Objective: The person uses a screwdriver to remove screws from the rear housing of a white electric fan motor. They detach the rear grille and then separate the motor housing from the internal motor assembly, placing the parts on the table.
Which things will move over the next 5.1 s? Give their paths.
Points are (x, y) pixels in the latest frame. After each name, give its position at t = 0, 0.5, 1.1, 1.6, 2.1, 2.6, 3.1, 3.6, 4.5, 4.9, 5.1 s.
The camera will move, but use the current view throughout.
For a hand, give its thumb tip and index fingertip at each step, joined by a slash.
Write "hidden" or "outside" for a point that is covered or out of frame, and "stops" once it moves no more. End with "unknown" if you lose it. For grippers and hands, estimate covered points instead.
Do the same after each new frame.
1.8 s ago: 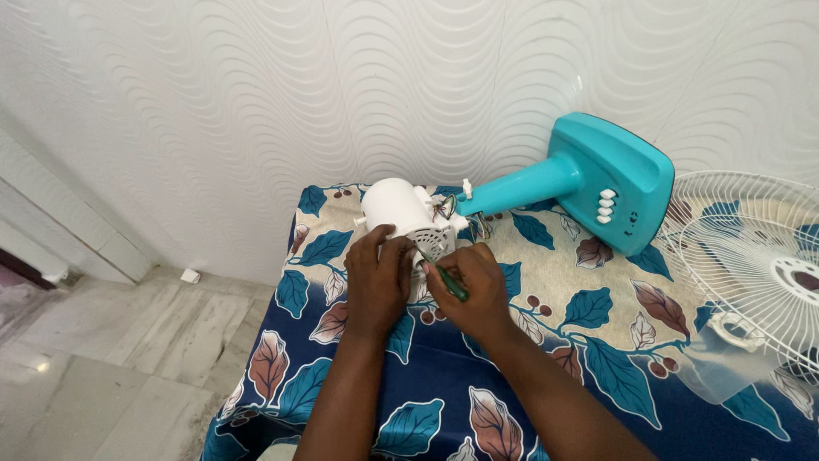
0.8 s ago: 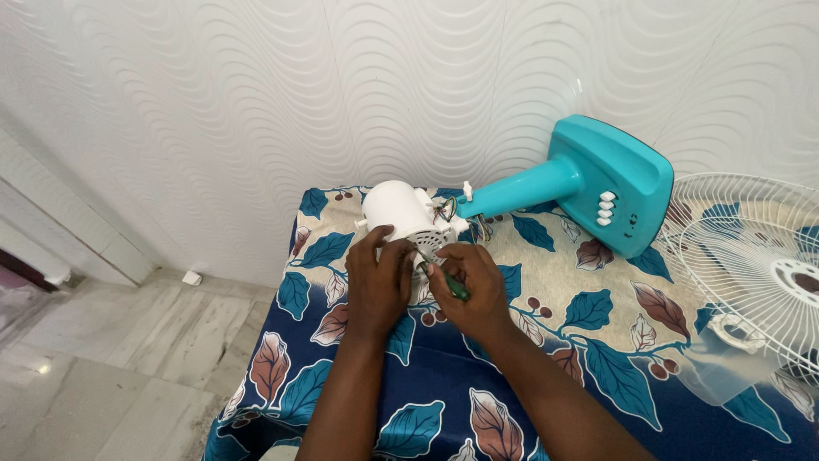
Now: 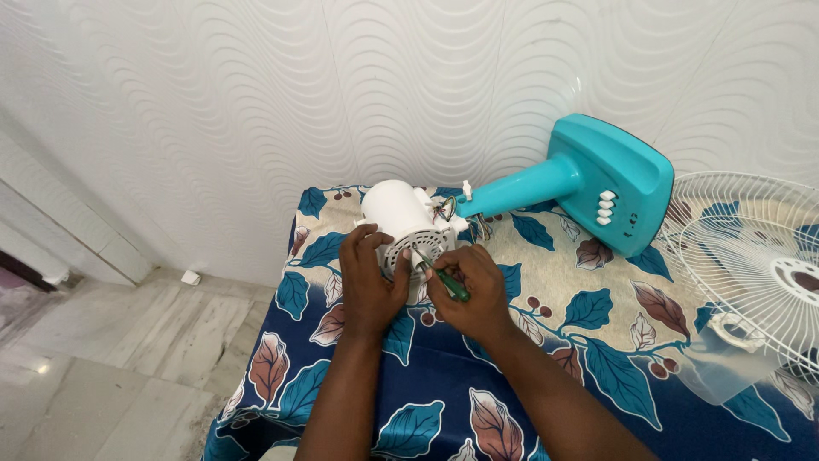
left hand: (408, 253)/(386, 237) (410, 255)/(386, 237) (410, 257)/(408, 243) (412, 264)/(416, 245) (412, 259)/(412, 244) (411, 259)/(414, 244) (412, 255)/(408, 244) (384, 242)/(373, 242) (409, 255)/(388, 245) stops
right hand: (428, 274)/(439, 266) (427, 271)/(438, 265) (428, 290)/(422, 286) (429, 285)/(419, 268) (424, 272)/(436, 263) (434, 269)/(443, 263) (443, 266)/(446, 262) (435, 273)/(445, 264) (436, 281)/(438, 271) stops

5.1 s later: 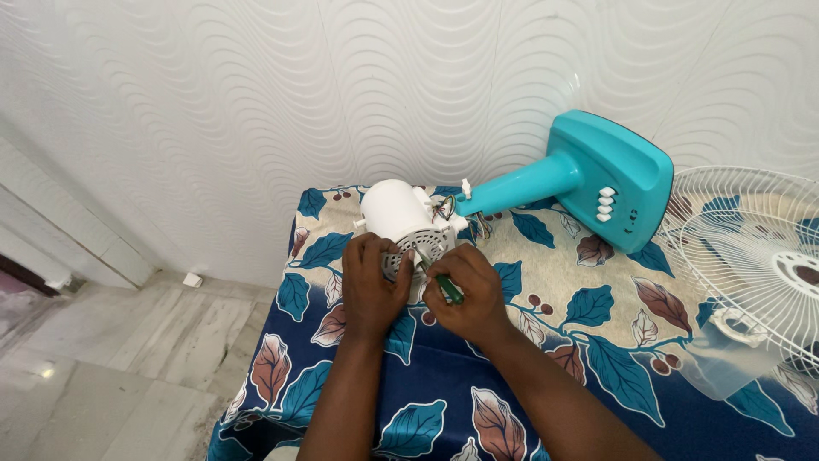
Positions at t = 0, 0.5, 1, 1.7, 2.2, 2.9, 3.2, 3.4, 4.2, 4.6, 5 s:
green-handled screwdriver: (440, 278) (433, 283) (437, 282) (438, 277) (435, 281) (435, 285) (439, 271) (456, 256) stops
left hand: (411, 255)/(392, 246) (411, 254)/(395, 247) (411, 254)/(394, 246) (423, 277)/(424, 256) (419, 270)/(407, 256) (413, 264)/(413, 249) (409, 258)/(407, 249) (407, 259)/(401, 253) (409, 258)/(404, 251) (413, 259)/(408, 252) (408, 261)/(411, 248)
right hand: (431, 282)/(433, 271) (423, 292)/(418, 287) (429, 285)/(417, 272) (427, 278)/(440, 267) (430, 290)/(431, 280) (430, 295)/(433, 285) (428, 271)/(436, 262) (442, 257)/(445, 245) (461, 248)/(453, 244) stops

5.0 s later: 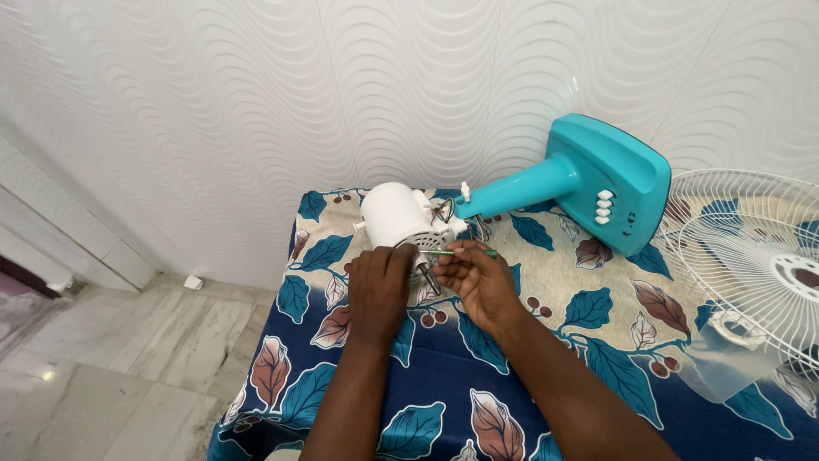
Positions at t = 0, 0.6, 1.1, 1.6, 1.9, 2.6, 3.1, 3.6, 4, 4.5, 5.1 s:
green-handled screwdriver: (458, 254) (468, 251) (476, 254) (479, 255) (484, 239) (448, 279) (448, 278) (446, 279) (459, 259) (441, 292) (422, 315)
left hand: (410, 262)/(413, 249) (406, 260)/(410, 248) (393, 274)/(390, 261) (353, 301)/(352, 294) (346, 303)/(343, 297) (340, 306)/(334, 292) (338, 308)/(334, 292) (338, 306)/(335, 289) (355, 306)/(356, 291) (389, 309)/(381, 289) (394, 315)/(392, 302)
right hand: (461, 250)/(452, 246) (471, 244)/(466, 245) (480, 238)/(472, 252) (477, 237)/(471, 253) (468, 239)/(471, 260) (444, 300)/(440, 276) (445, 294)/(440, 279) (438, 299)/(440, 281) (436, 273)/(439, 274) (415, 288)/(420, 276) (400, 309)/(403, 296)

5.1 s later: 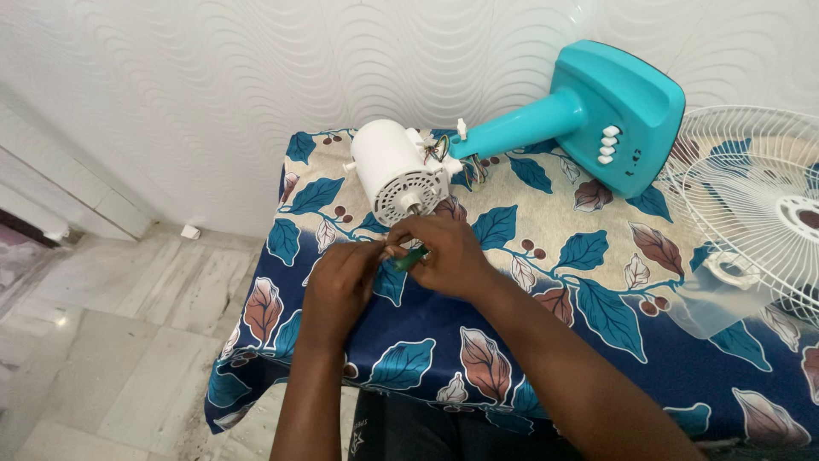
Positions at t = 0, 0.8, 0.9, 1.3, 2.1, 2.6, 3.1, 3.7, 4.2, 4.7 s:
green-handled screwdriver: (412, 257) (450, 225) (451, 224) (451, 220) (457, 212) (457, 211) (460, 212) (467, 221) (422, 248) (416, 250)
left hand: (383, 258)/(381, 245) (326, 268)/(322, 261) (324, 273)/(319, 265) (356, 260)/(348, 245) (332, 260)/(333, 255) (323, 261)/(323, 248) (319, 269)/(331, 255) (396, 231)/(395, 230) (397, 221)/(409, 230) (399, 222)/(409, 227)
right hand: (390, 253)/(392, 239) (424, 216)/(430, 213) (424, 215)/(430, 211) (427, 212)/(431, 210) (432, 205)/(434, 206) (432, 205)/(435, 207) (434, 205)/(436, 206) (439, 202)/(448, 200) (404, 251)/(409, 233) (416, 233)/(431, 226)

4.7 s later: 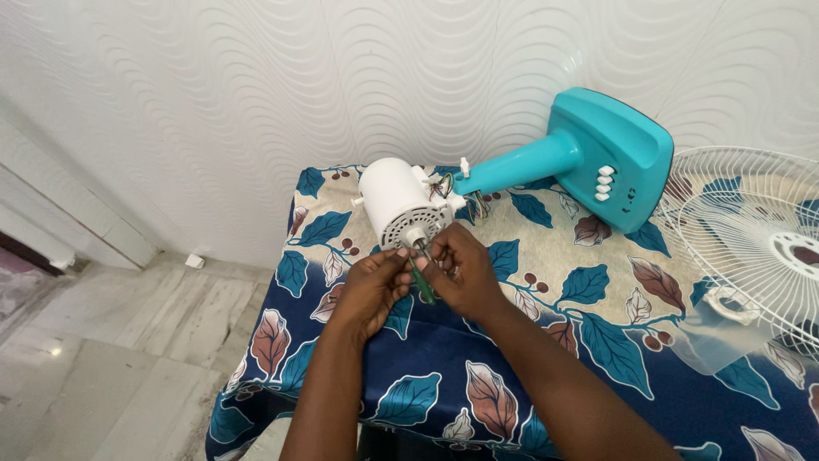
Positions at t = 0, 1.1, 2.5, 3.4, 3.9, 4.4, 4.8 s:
right hand: (420, 263)/(434, 257) (432, 258)/(425, 286) (419, 284)/(420, 303) (421, 283)/(425, 301) (425, 290)/(425, 305) (423, 289)/(420, 304) (418, 287)/(425, 299)

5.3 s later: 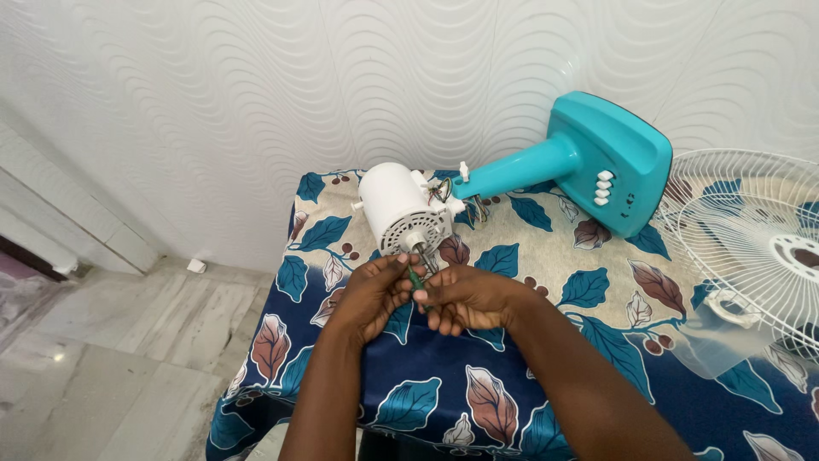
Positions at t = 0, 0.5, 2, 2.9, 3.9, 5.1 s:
right hand: (423, 294)/(426, 306) (427, 290)/(422, 304) (425, 284)/(420, 297) (423, 286)/(422, 293) (420, 286)/(427, 294) (424, 281)/(416, 292)

